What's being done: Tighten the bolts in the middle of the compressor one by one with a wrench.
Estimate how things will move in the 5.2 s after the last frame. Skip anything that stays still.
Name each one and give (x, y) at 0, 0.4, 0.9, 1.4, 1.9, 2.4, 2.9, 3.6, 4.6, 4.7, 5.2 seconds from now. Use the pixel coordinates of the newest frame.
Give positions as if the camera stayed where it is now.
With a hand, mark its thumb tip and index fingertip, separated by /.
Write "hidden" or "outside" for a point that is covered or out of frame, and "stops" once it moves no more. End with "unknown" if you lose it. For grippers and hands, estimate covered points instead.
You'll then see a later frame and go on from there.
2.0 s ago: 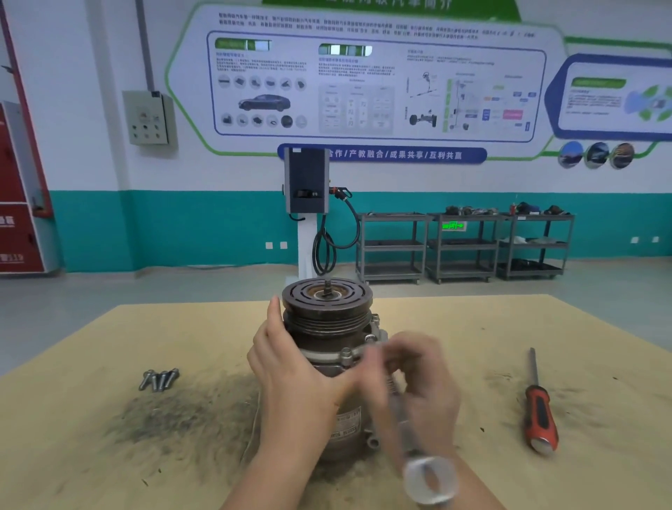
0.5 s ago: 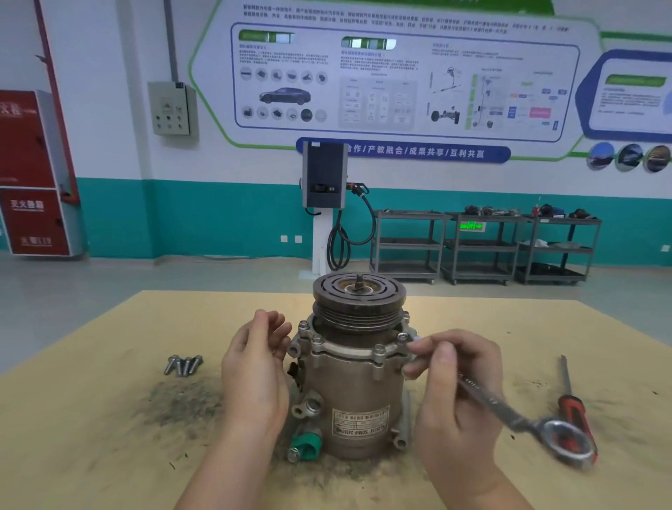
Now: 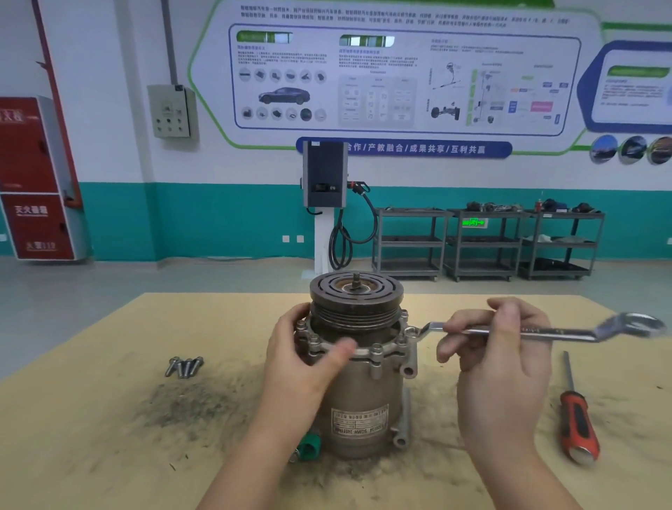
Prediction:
metal compressor with pulley: (355, 368) (354, 370) (355, 366) (368, 367) (368, 377) (369, 377) (382, 378) (368, 380) (394, 375) (398, 371) (407, 371)
silver offset ring wrench: (530, 333) (482, 320) (511, 346) (492, 324) (524, 350) (355, 396) (532, 323) (534, 350) (513, 329) (521, 330) (521, 332)
left hand: (357, 339)/(319, 303) (382, 377)/(313, 305) (388, 382)/(315, 309) (421, 374)/(323, 329) (385, 382)/(322, 286) (384, 378)/(321, 288) (404, 371)/(318, 293) (388, 372)/(313, 287) (453, 354)/(351, 308) (468, 360)/(366, 312) (395, 316)/(353, 291)
right hand: (514, 302)/(496, 305) (470, 300)/(465, 302) (486, 318)/(469, 322) (471, 307)/(473, 295) (497, 321)/(509, 316) (346, 370)/(354, 365) (511, 310)/(520, 299) (504, 322)/(497, 327) (497, 321)/(497, 306) (503, 321)/(505, 307) (505, 325)/(507, 310)

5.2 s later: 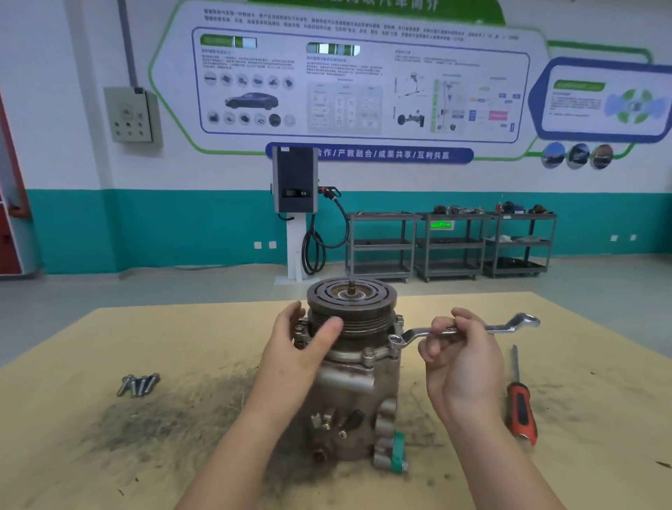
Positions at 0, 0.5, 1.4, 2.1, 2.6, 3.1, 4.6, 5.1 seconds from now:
silver offset ring wrench: (465, 331) (485, 348) (472, 343) (451, 330) (310, 416) (479, 345) hidden (402, 413)
left hand: (344, 322)/(310, 298) (357, 366)/(314, 301) (406, 387)/(297, 333) (396, 376)/(303, 355) unknown
right hand: (452, 324)/(452, 311) (466, 333)/(470, 323) (447, 330)/(453, 321) (441, 313)/(451, 309) (305, 401)/(296, 386) (465, 331)/(462, 323) unknown

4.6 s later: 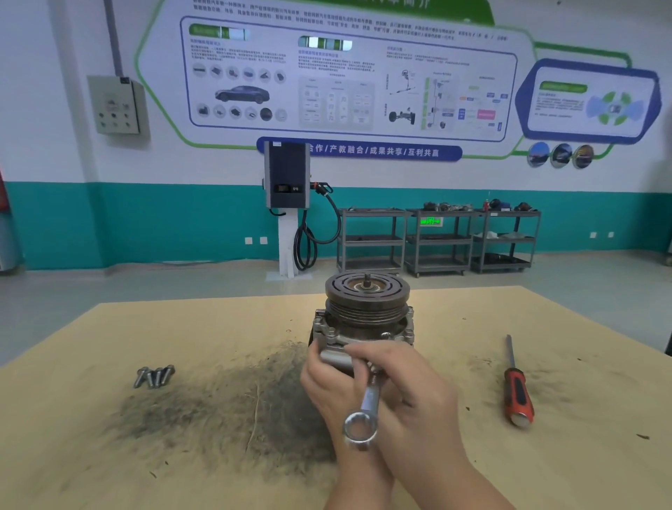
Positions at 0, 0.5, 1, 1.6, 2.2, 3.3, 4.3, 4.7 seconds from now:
metal compressor with pulley: hidden (364, 356) (328, 345) (322, 339) stops
silver offset ring wrench: hidden (416, 394) (402, 361) (432, 310) (428, 346) (408, 298) (403, 294) (426, 338)

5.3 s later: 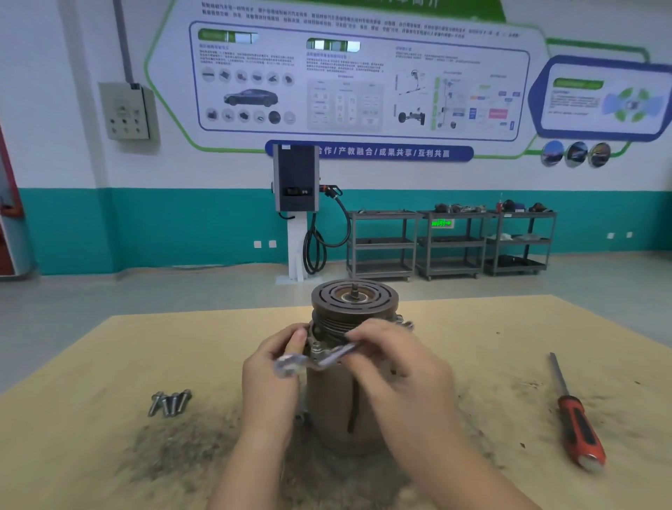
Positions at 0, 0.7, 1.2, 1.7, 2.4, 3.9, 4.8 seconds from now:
metal compressor with pulley: (353, 368) (354, 366) (354, 367) (356, 369) (358, 367) (359, 373) (455, 323)
silver offset ring wrench: (344, 349) (456, 321) (446, 402) (489, 323) (490, 317) (513, 427) (513, 427)
left hand: (300, 332)/(308, 326) (390, 363)/(297, 315) (388, 365)/(297, 317) (392, 367)/(297, 314) (389, 363)/(301, 319) (404, 311)/(364, 298) (428, 406)/(370, 267)
right hand: (340, 350)/(344, 332) (450, 319)/(455, 316) (410, 372)/(417, 372) (465, 313)/(465, 304) (474, 299)/(463, 298) (379, 389)/(336, 382) (485, 346)/(441, 329)

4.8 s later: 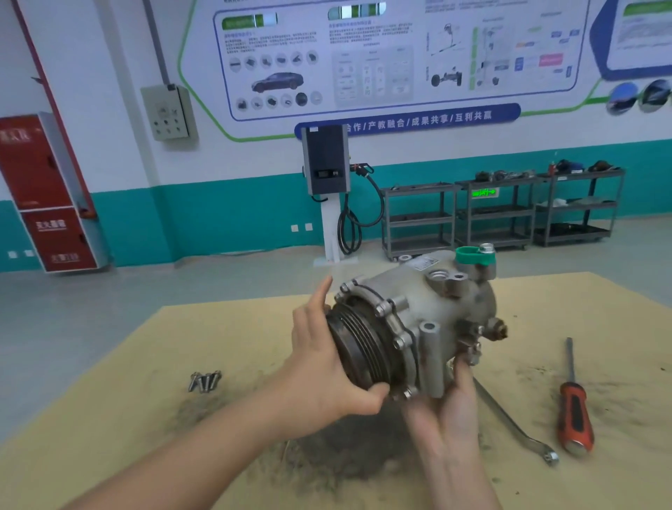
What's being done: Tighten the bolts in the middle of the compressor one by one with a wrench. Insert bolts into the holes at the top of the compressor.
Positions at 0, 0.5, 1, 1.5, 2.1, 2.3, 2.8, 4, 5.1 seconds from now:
metal compressor with pulley: (412, 323) (397, 347) (329, 360) (341, 354) (348, 353) (344, 353) (360, 358) (344, 363) (324, 370)
silver offset ring wrench: (502, 413) (502, 413) (502, 413) (502, 413) (502, 413) (502, 413) (502, 413) (425, 340) (409, 298)
short silver bolt: (215, 380) (215, 380) (215, 380) (215, 380) (215, 380) (215, 380) hidden (338, 337) (342, 338)
left hand: (390, 394)/(335, 275) (387, 419)/(328, 337) (349, 402)/(313, 323) (372, 360)/(314, 288) (239, 320)/(251, 321) (196, 372)/(211, 366) (228, 365)/(221, 366) (337, 340)/(349, 320) (375, 363)/(361, 314)
right hand: (450, 341)/(420, 323) (473, 342)/(432, 327) (354, 348)/(371, 321) (363, 334)/(369, 317) (409, 307)/(421, 282) (365, 318)/(365, 295) (432, 318)/(448, 338) (400, 309)/(391, 321) (414, 282)/(413, 282)

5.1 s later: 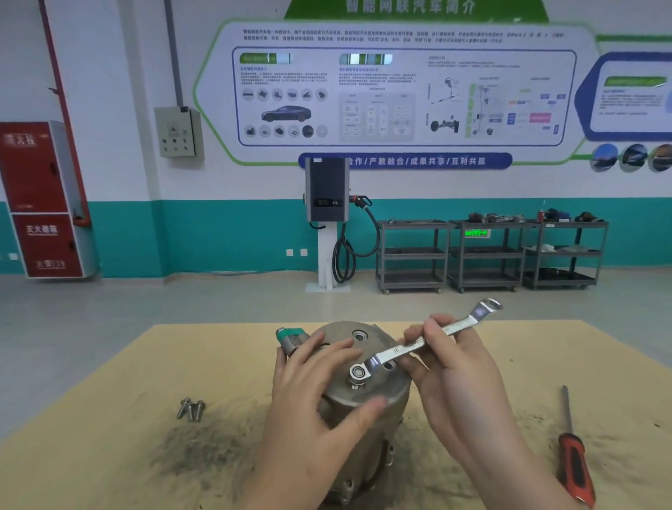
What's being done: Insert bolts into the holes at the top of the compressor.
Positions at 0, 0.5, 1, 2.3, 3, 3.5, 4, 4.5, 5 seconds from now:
metal compressor with pulley: (349, 410) (343, 403) (339, 414) (338, 415) (345, 418) (343, 425) (338, 433) stops
silver offset ring wrench: (425, 340) (366, 332) (308, 325) (487, 370) (438, 343) (437, 386) (425, 348) (303, 432) (456, 376)
left hand: (391, 404)/(377, 353) (347, 448)/(289, 365) (312, 450)/(270, 361) (352, 463)/(296, 363) (355, 455)/(291, 373) (374, 498)/(293, 371) (365, 479)/(291, 377) (356, 456)/(313, 378) (367, 484)/(291, 376)

